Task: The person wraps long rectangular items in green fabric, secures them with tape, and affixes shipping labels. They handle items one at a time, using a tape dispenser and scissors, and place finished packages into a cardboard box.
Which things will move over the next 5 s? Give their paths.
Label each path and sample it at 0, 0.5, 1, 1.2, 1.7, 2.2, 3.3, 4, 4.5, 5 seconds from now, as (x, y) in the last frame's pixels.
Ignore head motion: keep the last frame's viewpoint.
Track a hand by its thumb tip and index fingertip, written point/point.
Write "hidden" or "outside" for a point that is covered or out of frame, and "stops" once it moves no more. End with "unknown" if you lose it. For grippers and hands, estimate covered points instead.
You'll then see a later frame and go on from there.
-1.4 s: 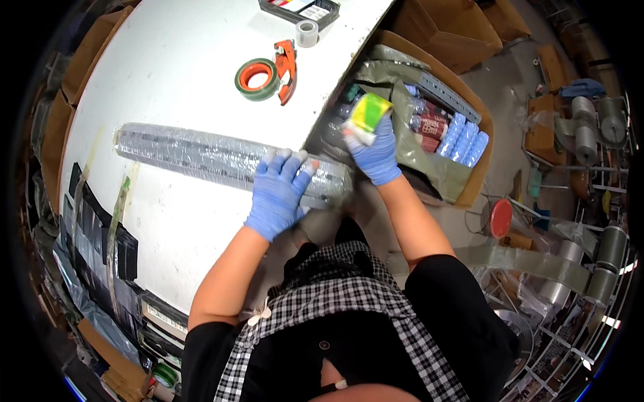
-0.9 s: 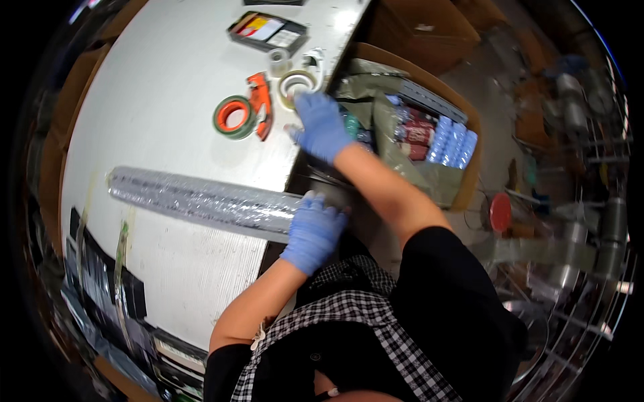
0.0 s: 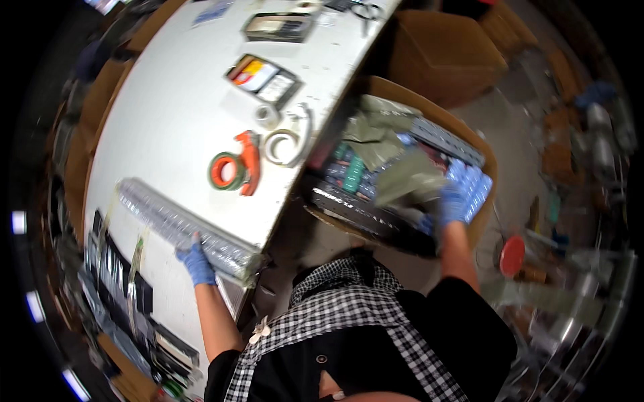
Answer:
plastic-wrapped bundle of metal rails: (186, 231) (147, 193) (147, 193) (147, 193) (147, 193) (189, 197) (305, 289) (287, 294) (277, 297) (227, 270)
long green woven bag: (408, 181) (134, 229) (148, 225) (131, 221) (130, 225) (137, 237) (159, 240) (165, 238) (162, 237) (142, 224)
left hand: (197, 234)/(180, 238) (129, 271)/(136, 242) (153, 245)/(156, 239) (118, 242)/(117, 237) (126, 214)/(112, 208) (230, 293)/(210, 265) (229, 286)/(228, 287) (215, 278)/(218, 276) (211, 287)/(200, 286) (194, 268)/(186, 261)
right hand: (439, 184)/(441, 179) (165, 267)/(155, 259) (174, 275)/(157, 259) (188, 223)/(175, 210) (153, 292)/(147, 280) (197, 214)/(199, 165) (380, 323)/(353, 279) (345, 321)/(324, 282) (320, 321)/(306, 287) (188, 251)/(197, 216)

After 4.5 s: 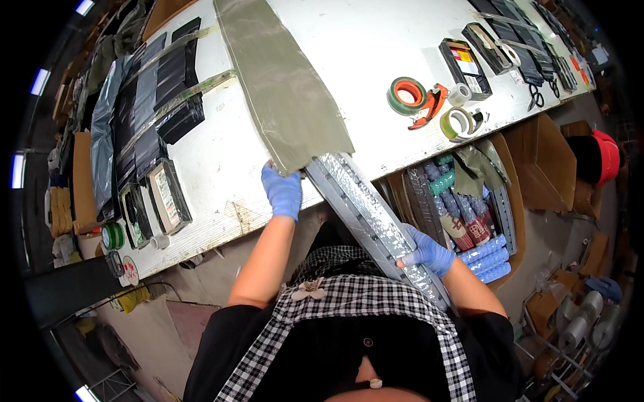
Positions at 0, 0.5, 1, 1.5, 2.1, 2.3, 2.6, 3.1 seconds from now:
plastic-wrapped bundle of metal rails: (370, 221) (320, 164) hidden hidden hidden hidden hidden hidden
long green woven bag: (279, 85) (260, 61) (292, 92) (280, 84) (295, 18) stops
red printed card: hidden hidden hidden hidden hidden hidden (453, 56) (441, 66)
white printed label: hidden hidden hidden hidden hidden hidden (461, 96) (454, 77)
left hand: (289, 165)/(281, 156) (281, 137)/(277, 125) (310, 219)/(309, 210) (281, 204)/(283, 193) (453, 58)/(452, 50) (452, 55)/(447, 52) (452, 52)/(445, 51) (441, 77)/(437, 78)
right hand: (398, 267)/(388, 232) (306, 117)/(334, 101) (362, 211)/(362, 199) (339, 187)/(337, 172) (468, 95)/(468, 96) (464, 95)/(463, 96) (467, 95)/(466, 97) (458, 77)/(462, 78)

